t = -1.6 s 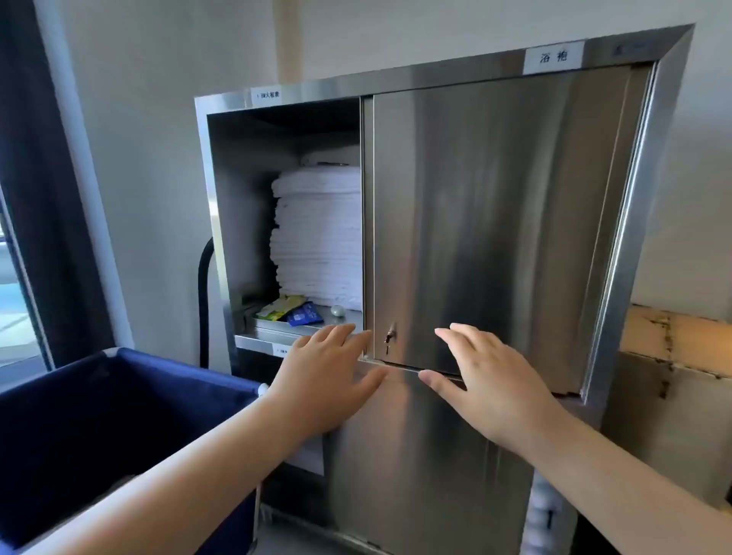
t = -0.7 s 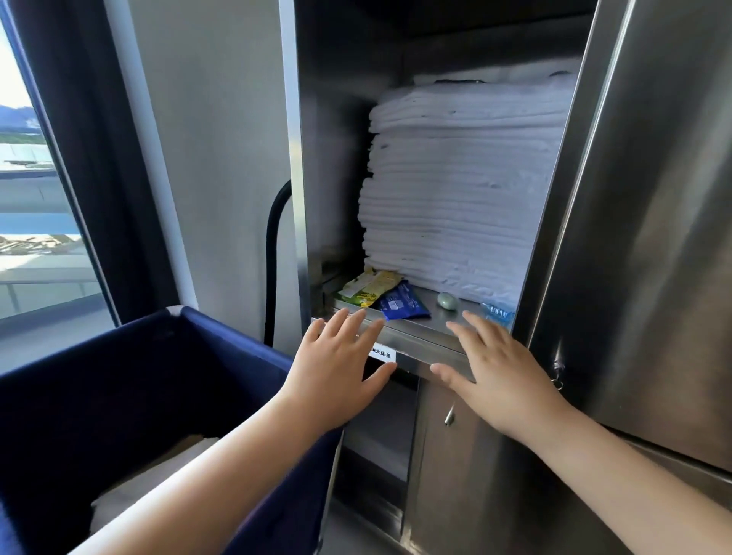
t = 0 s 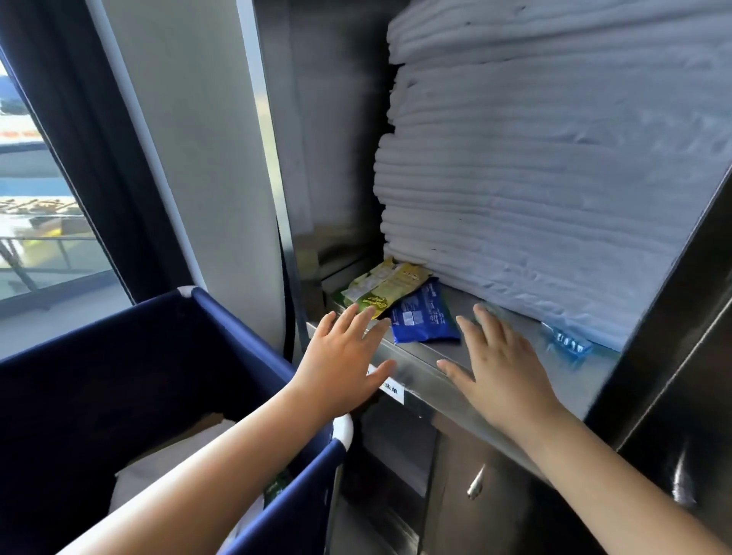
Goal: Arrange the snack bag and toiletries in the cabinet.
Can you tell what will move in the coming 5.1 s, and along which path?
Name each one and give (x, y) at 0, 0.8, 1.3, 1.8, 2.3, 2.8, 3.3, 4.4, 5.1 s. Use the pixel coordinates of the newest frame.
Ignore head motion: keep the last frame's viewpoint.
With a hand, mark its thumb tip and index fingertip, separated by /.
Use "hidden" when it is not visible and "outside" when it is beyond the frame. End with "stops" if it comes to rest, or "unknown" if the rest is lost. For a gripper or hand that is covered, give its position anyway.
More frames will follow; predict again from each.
green and yellow banana chips bag: (383, 287) (383, 287) (383, 287) (383, 287) (385, 289) (383, 281) (405, 268) (392, 264) (383, 279)
left hand: (395, 358)/(387, 313) (390, 323)/(384, 294) (382, 312)/(384, 291) (384, 318)/(388, 295) (375, 328)/(393, 319) (379, 303)/(391, 305) (382, 275)/(393, 272) (373, 270)/(386, 263) (367, 304)/(361, 283)
right hand: (438, 355)/(460, 309) (414, 319)/(430, 295) (400, 308)/(406, 285) (405, 310)/(407, 291) (422, 300)/(414, 295) (421, 282)/(418, 281) (438, 245)/(430, 251) (410, 248)/(409, 245) (384, 294)/(389, 264)

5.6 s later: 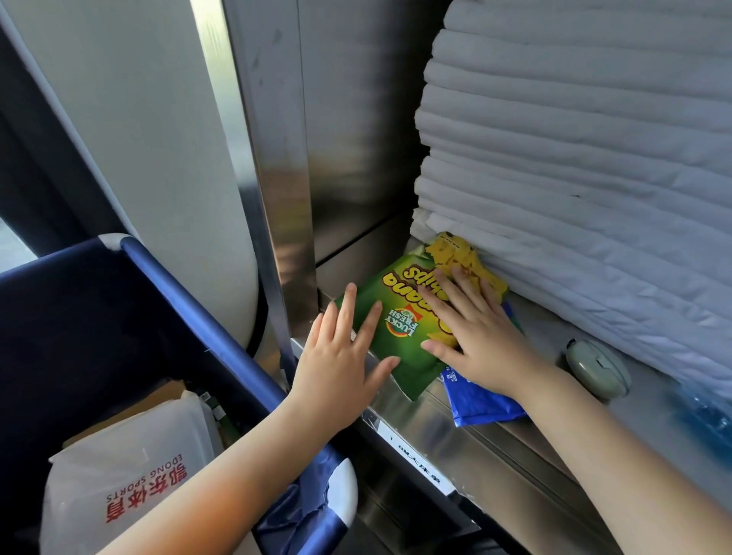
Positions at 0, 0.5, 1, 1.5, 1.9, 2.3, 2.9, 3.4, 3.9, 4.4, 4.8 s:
green and yellow banana chips bag: (419, 307) (416, 313) (391, 281) (376, 263) (382, 268) stops
blue wet wipes pack: (480, 391) (480, 391) (480, 391) (480, 391) (471, 344) (525, 361) (536, 358) (508, 353) (552, 340) (610, 344) (647, 348)
left hand: (395, 356)/(373, 309) (409, 362)/(378, 312) (406, 335)/(407, 291) (387, 310)/(389, 271) (392, 312)/(390, 277) (419, 325)/(417, 278) (486, 403)/(454, 330) (458, 421)/(471, 420) (471, 372)/(495, 370) (495, 351)/(516, 348) (502, 347)/(512, 346)
right hand: (424, 339)/(421, 283) (438, 332)/(445, 288) (415, 301)/(420, 265) (399, 287)/(406, 251) (465, 365)/(475, 319) (469, 385)/(491, 329) (512, 412)/(479, 370) (510, 395)/(497, 381) (524, 354)/(517, 341) (545, 331)/(542, 319) (571, 315)/(549, 307)

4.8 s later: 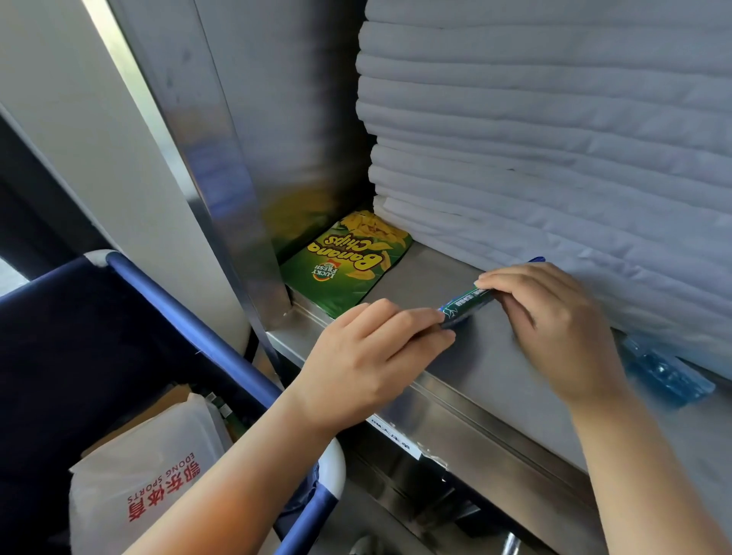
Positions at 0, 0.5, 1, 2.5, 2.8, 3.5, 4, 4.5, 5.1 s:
blue wet wipes pack: (457, 307) (431, 310) (419, 321) (442, 330) (442, 330) (428, 321) (430, 324) (377, 257) (344, 246)
left hand: (426, 320)/(439, 318) (389, 316)/(405, 298) (383, 358)/(387, 322) (432, 368)/(418, 332) (422, 373)/(414, 336) (436, 366)/(417, 289) (443, 362)/(412, 306) (394, 296)/(355, 257) (372, 260)/(365, 231)
right hand: (500, 283)/(481, 278) (463, 282)/(452, 240) (431, 336)/(429, 296) (425, 376)/(440, 319) (425, 381)/(438, 318) (445, 358)/(423, 289) (439, 353)/(420, 297) (425, 292)/(404, 254) (487, 326)/(480, 296)

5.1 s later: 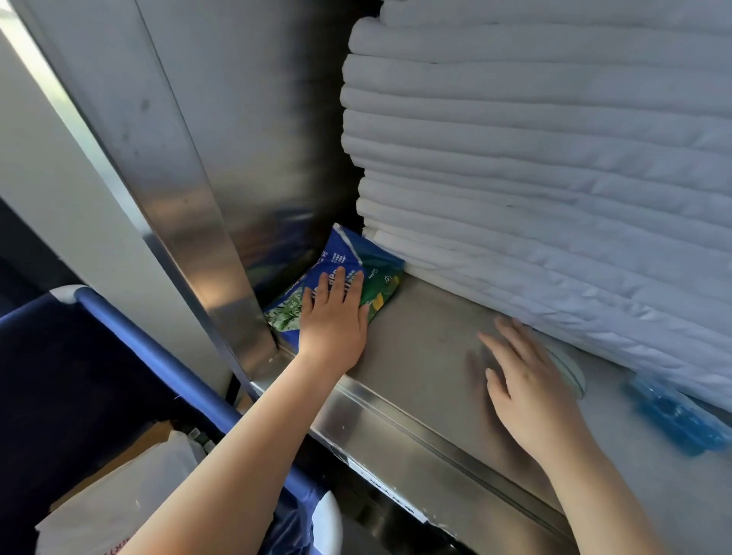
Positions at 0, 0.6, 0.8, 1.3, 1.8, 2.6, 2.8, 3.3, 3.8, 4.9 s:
blue wet wipes pack: (333, 286) (337, 285) (336, 295) (326, 294) (320, 294) (317, 290) (316, 290) (326, 296) stops
pale green oval case with clip: (566, 370) (566, 370) (566, 370) (566, 370) (566, 370) (566, 370) (566, 370) (566, 370) (518, 360) (460, 338)
left hand: (363, 298)/(354, 266) (375, 299)/(352, 270) (382, 286)/(365, 249) (375, 290)/(358, 254) (378, 312)/(337, 263) (358, 310)/(328, 273) (357, 310)/(329, 271) (446, 353)/(440, 313) (448, 358)/(450, 317) (442, 351)/(437, 314)
right hand: (490, 369)/(480, 336) (507, 387)/(500, 361) (506, 383)/(498, 361) (385, 293)/(374, 260) (360, 269)/(354, 250) (361, 278)/(349, 260) (361, 278)/(350, 258) (502, 374)/(506, 333) (507, 388)/(518, 343) (468, 367)/(470, 317)

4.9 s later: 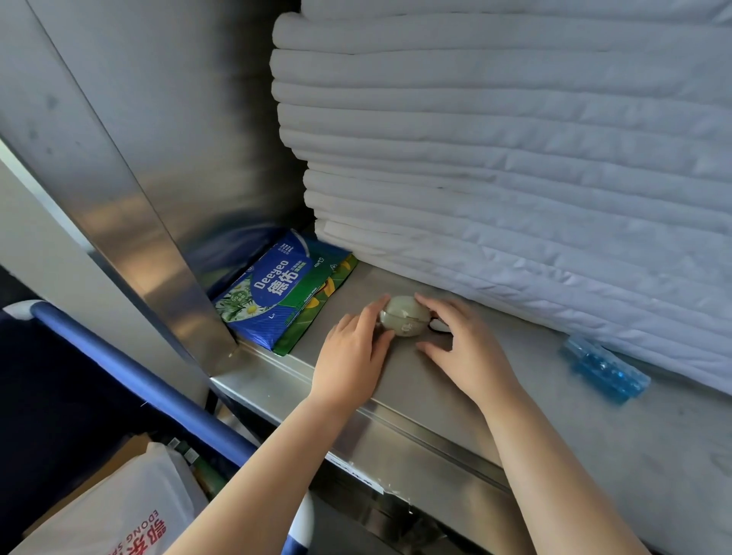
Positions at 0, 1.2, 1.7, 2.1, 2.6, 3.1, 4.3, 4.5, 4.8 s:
pale green oval case with clip: (405, 316) (411, 292) (410, 292) (411, 293) (410, 293) (405, 291) (365, 271) stops
small clear blue bottle: (607, 367) (601, 361) (545, 349) (501, 324) (499, 324) (493, 324) (423, 280) stops
left hand: (391, 331)/(385, 297) (418, 318)/(409, 274) (411, 320)/(408, 275) (410, 321)/(408, 273) (410, 321)/(408, 272) (416, 327)/(424, 292) (386, 314)/(385, 295) (401, 353)/(398, 317) (403, 360)/(397, 315)
right hand: (418, 344)/(415, 297) (549, 370)/(593, 340) (546, 356)/(553, 327) (499, 321)/(512, 295) (498, 327)/(513, 302) (486, 341)/(496, 325) (413, 302)/(424, 288) (418, 330)/(449, 300) (420, 351)/(444, 314)

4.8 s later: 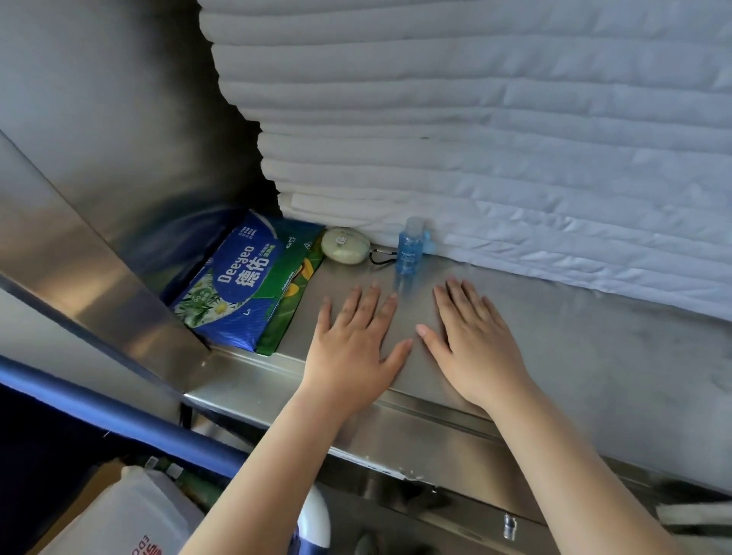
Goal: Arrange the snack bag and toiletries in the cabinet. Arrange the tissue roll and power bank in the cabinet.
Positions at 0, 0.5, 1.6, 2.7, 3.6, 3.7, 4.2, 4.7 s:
left hand: (405, 335)/(389, 288) (449, 447)/(428, 384) unknown
right hand: (422, 322)/(437, 279) (479, 451)/(496, 383) unknown

